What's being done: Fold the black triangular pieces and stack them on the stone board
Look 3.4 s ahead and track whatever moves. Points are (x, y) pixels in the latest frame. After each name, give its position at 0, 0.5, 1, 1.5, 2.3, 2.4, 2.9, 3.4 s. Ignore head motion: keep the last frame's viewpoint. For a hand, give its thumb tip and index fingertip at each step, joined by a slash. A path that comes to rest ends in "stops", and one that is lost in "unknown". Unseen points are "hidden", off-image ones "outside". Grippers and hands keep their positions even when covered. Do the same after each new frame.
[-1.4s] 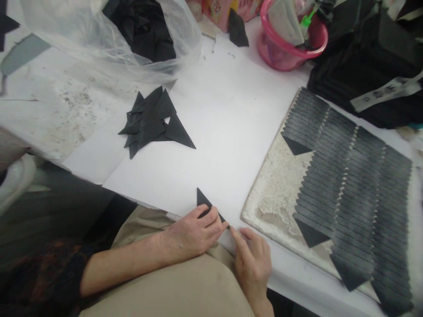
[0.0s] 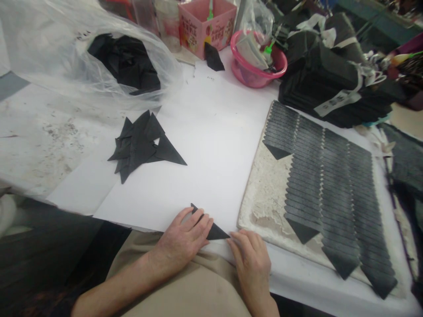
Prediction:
black triangular piece: (209, 227) (201, 225) (142, 154) (144, 140) stops
black triangular piece: (278, 153) (278, 153) (274, 150) (280, 152) (208, 228) stops
left hand: (208, 236)/(213, 221) (204, 226)/(207, 217) (146, 163)/(140, 144) (175, 190)/(182, 184) (199, 220)/(200, 222) (198, 218)/(201, 217) stops
right hand: (231, 240)/(231, 235) (214, 232)/(216, 237) (278, 154)/(278, 148) (282, 152)/(285, 151) (216, 225)/(211, 214) (216, 226)/(210, 214) (218, 226)/(208, 217) (215, 226)/(206, 215)

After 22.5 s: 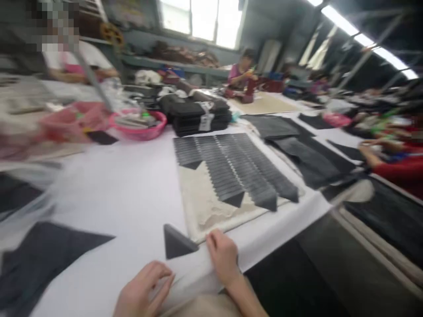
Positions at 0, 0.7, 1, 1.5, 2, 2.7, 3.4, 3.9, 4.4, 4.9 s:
black triangular piece: (177, 243) (165, 244) (163, 259) (154, 278) (152, 280) (154, 279) (154, 279) (154, 279) (153, 279) (142, 280)
left hand: (167, 278)/(169, 278) (160, 266)/(167, 263) (163, 284)/(168, 290) (144, 278)/(148, 271) (142, 281)/(147, 269) (142, 280)/(148, 272) (143, 281)/(148, 273) (143, 282)/(146, 271) (141, 283)/(145, 267) (132, 285)/(137, 268)
right hand: (207, 237)/(207, 242) (171, 237)/(170, 232) (167, 250)/(162, 251) (162, 266)/(155, 264) (164, 269)/(152, 268) (165, 268)/(151, 268) (165, 269)/(152, 268) (163, 270)/(150, 268) (159, 267)/(147, 268) (150, 267)/(138, 266)

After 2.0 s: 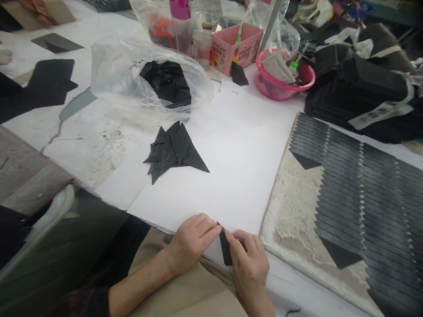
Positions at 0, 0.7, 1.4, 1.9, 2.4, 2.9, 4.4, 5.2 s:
black triangular piece: (226, 246) (226, 246) (226, 245) (226, 246) (226, 246) (220, 238) (225, 240) (222, 237)
left hand: (216, 233)/(223, 229) (217, 233)/(221, 231) (216, 233)/(220, 230) (215, 233)/(220, 227) (213, 231)/(220, 222) (210, 229)/(218, 220) (214, 235)/(224, 225) (216, 237)/(226, 227)
right hand: (232, 242)/(226, 231) (233, 241)/(224, 229) (232, 242)/(223, 228) (231, 241)/(223, 227) (232, 238)/(223, 226) (225, 228)/(217, 217) (238, 242)/(231, 235) (237, 242)/(232, 238)

